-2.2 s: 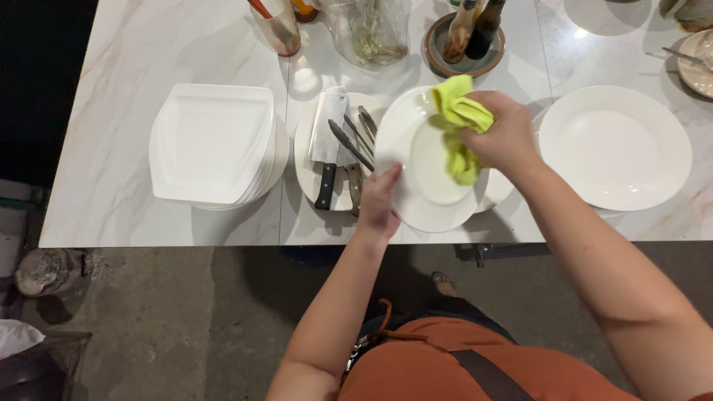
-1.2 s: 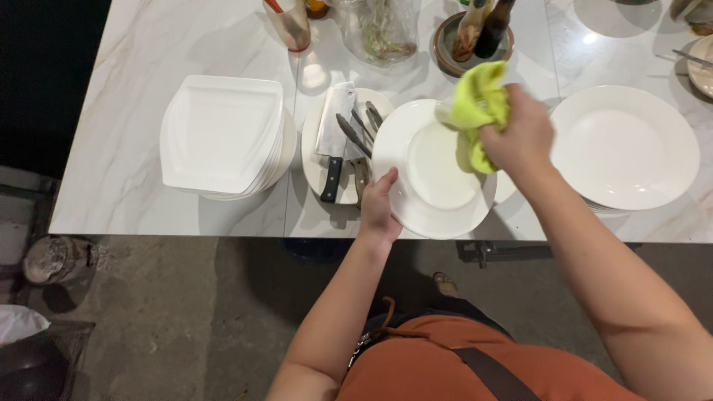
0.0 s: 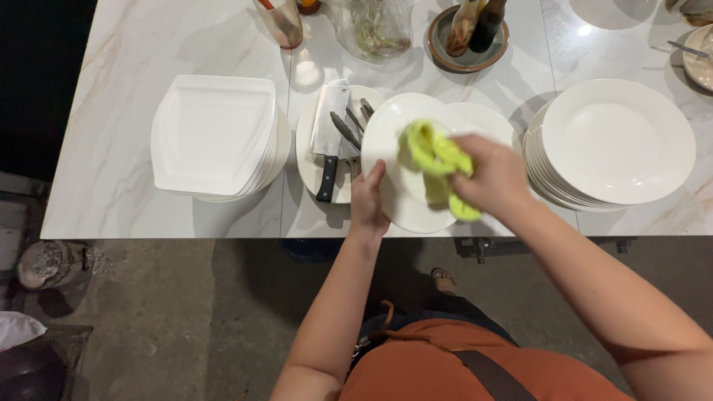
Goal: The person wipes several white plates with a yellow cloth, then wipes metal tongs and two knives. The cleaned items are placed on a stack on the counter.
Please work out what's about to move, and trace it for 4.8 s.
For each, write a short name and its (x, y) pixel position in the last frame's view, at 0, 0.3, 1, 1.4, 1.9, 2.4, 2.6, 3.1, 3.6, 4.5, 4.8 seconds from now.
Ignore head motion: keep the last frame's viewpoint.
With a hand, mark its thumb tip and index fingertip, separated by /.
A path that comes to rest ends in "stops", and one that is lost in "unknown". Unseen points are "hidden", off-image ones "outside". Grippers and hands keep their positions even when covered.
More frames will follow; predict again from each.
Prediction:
yellow cloth: (439, 162) (384, 138) (465, 183) (477, 128) (405, 164) (469, 185) (493, 152) (665, 133) (710, 193) (583, 223) (599, 226)
round white plate: (417, 163) (431, 169) (409, 162) (433, 168) (430, 165) (411, 147) (425, 141) (524, 141) (585, 159) (611, 130) (623, 131)
left hand: (381, 163)/(394, 159) (398, 169)/(401, 160) (371, 166)/(381, 157) (404, 169)/(411, 167) (352, 149)/(401, 142) (362, 146)/(379, 136) (379, 143)/(393, 140) (491, 192)/(508, 171) (551, 194)/(561, 185) (520, 154)/(519, 139) (433, 143)/(420, 130)
right hand: (452, 174)/(442, 146) (418, 151)/(401, 139) (468, 189)/(475, 168) (488, 130)/(485, 108) (402, 207)/(392, 199) (481, 206)/(461, 200) (512, 162)/(502, 140) (687, 118)/(660, 110) outside/(712, 171) (581, 236)/(594, 187) (596, 235)/(615, 190)

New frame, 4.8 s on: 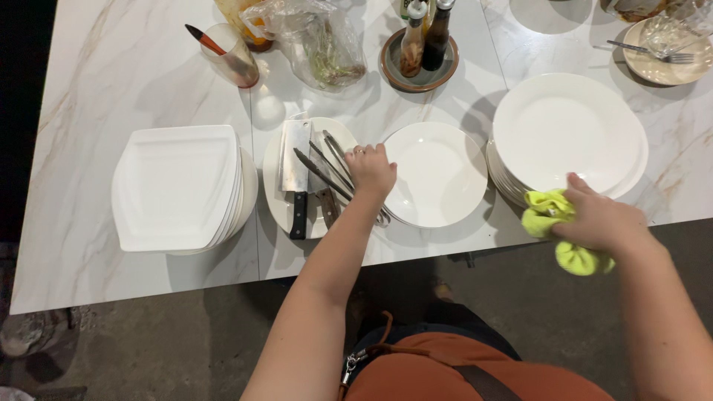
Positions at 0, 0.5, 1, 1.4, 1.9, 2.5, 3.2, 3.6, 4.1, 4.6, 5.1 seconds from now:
yellow cloth: (560, 228) (574, 230) (553, 218) (526, 217) (476, 204) (384, 209) (381, 224) (415, 130) (381, 129) (426, 187) (365, 218)
round white plate: (432, 174) (424, 177) (426, 183) (408, 176) (378, 172) (354, 188) (331, 201) (345, 228) (356, 233) (322, 218) (321, 200)
left hand: (393, 164)/(380, 153) (390, 177)/(369, 164) (395, 171)/(384, 166) (379, 162)/(380, 159) (351, 163)/(374, 157) (350, 171)/(377, 165) (341, 182)/(367, 170) (363, 187)/(384, 177) (360, 191)/(381, 179) (339, 186)/(361, 174) (332, 180)/(361, 168)
right hand: (559, 239)/(570, 191) (573, 236)/(581, 190) (554, 223)/(562, 186) (525, 221)/(532, 192) (479, 212)/(482, 175) (397, 222)/(395, 193) (397, 234)/(383, 210) (415, 131)/(431, 108) (381, 137)/(391, 110) (432, 190)/(441, 163) (386, 232)/(369, 211)

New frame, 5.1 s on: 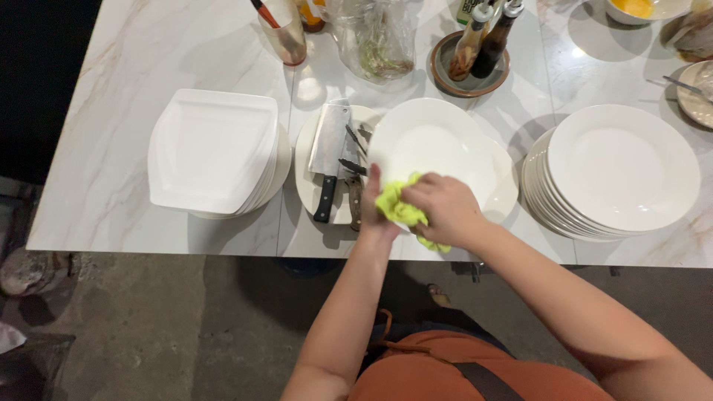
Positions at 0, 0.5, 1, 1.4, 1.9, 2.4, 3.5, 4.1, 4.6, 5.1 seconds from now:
yellow cloth: (402, 206) (469, 133) (413, 153) (445, 171) (454, 197) (403, 154) (423, 228) (371, 142) (449, 138) (390, 210)
round white plate: (430, 163) (437, 168) (433, 171) (424, 158) (429, 168) (445, 186) (406, 165) (432, 175) (415, 164) (403, 160)
left hand: (372, 164)/(401, 158) (389, 165)/(411, 160) (383, 164)/(407, 159) (368, 161)/(393, 151) (376, 169)/(401, 162) (389, 182)/(408, 171) (366, 173)/(382, 161) (377, 176)/(391, 160) (363, 169)/(381, 159) (356, 167)/(377, 155)
right hand: (420, 224)/(408, 199) (469, 134)/(487, 114) (421, 159)/(421, 132) (447, 176)/(460, 146) (464, 205)/(458, 175) (407, 183)/(404, 153) (434, 234)/(429, 206) (394, 173)/(379, 146) (462, 161)/(450, 140) (406, 232)/(392, 212)

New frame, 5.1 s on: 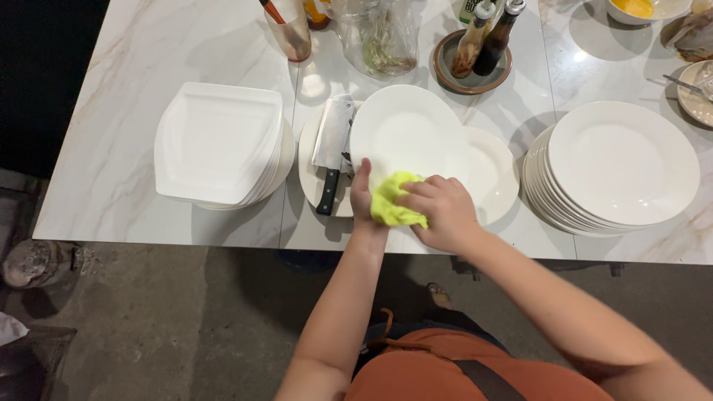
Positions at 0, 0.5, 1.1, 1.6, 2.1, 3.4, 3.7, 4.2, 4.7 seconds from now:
yellow cloth: (397, 200) (385, 185) (527, 159) (547, 168) (510, 134) (505, 140) (477, 186) (479, 174) (434, 177)
round white plate: (410, 153) (431, 161) (431, 161) (474, 167) (483, 165) (451, 170) (428, 159) (423, 154) (431, 158)
left hand: (364, 158)/(384, 148) (369, 164)/(392, 157) (359, 164)/(385, 153) (449, 226)/(442, 163) (469, 189)/(479, 161) (428, 174)/(433, 164) (399, 156)/(408, 151) (391, 160)/(406, 151) (382, 159)/(404, 152)
right hand: (412, 222)/(399, 202) (401, 207)/(391, 180) (516, 157)/(521, 138) (535, 166)/(516, 151) (499, 170)/(516, 137) (508, 141)/(512, 124) (480, 182)/(488, 164) (486, 174)/(498, 158) (443, 206)/(433, 181)

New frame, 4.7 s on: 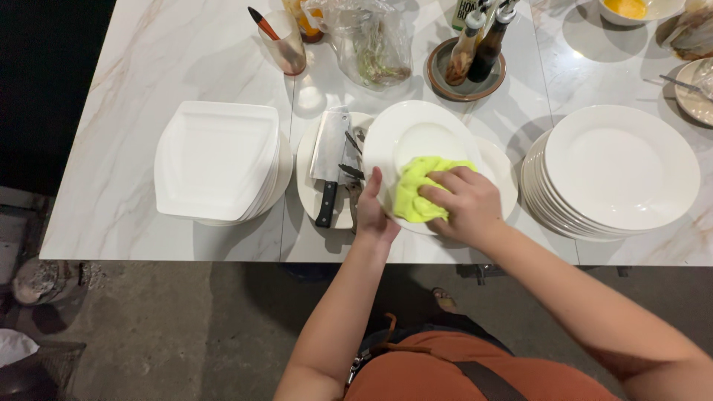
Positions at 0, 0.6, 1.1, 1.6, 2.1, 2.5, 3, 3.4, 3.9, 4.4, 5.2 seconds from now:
yellow cloth: (424, 187) (420, 170) (411, 155) (466, 155) (456, 216) (395, 202) (435, 227) (457, 151) (453, 205) (418, 206) (445, 217)
round white plate: (422, 167) (422, 174) (443, 187) (430, 195) (402, 183) (406, 177) (411, 173) (430, 183) (423, 190) (424, 190) (429, 195)
left hand: (374, 170)/(396, 162) (378, 167)/(401, 160) (399, 185)/(413, 175) (391, 199)/(398, 187) (369, 186)/(383, 173) (371, 180)/(401, 170) (355, 181)/(380, 163) (385, 182)/(409, 171) (371, 183)/(396, 173) (367, 180)/(401, 171) (370, 186)/(396, 176)
right hand: (435, 215)/(424, 191) (430, 196)/(429, 173) (434, 182)/(414, 163) (466, 158)/(468, 140) (458, 212)/(460, 197) (396, 205)/(397, 186) (447, 240)/(439, 223) (455, 159)/(462, 139) (470, 226)/(457, 206) (437, 231)/(421, 212) (462, 237)/(445, 219)

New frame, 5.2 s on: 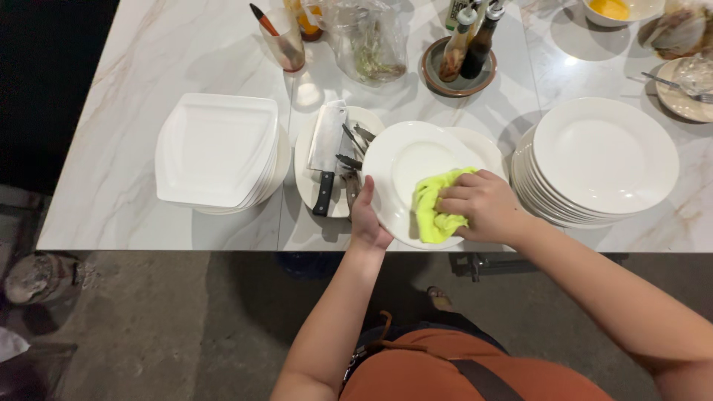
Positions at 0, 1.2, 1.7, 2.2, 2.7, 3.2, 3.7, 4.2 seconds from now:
yellow cloth: (440, 204) (480, 182) (454, 203) (408, 195) (430, 153) (454, 148) (454, 226) (590, 198)
round white plate: (424, 184) (435, 169) (436, 177) (431, 177) (434, 182) (430, 179) (425, 174) (505, 157)
left hand: (368, 175)/(392, 166) (376, 123)/(418, 149) (385, 173)/(411, 161) (379, 177)/(405, 166) (393, 187)/(414, 171) (380, 188)/(401, 166) (376, 185)/(394, 163) (453, 151)/(477, 146)
right hand: (457, 223)/(441, 205) (479, 209)/(482, 192) (470, 235)/(454, 201) (426, 217)/(412, 188) (430, 157)/(432, 127) (463, 157)/(459, 138) (450, 225)/(444, 201) (602, 185)/(589, 184)

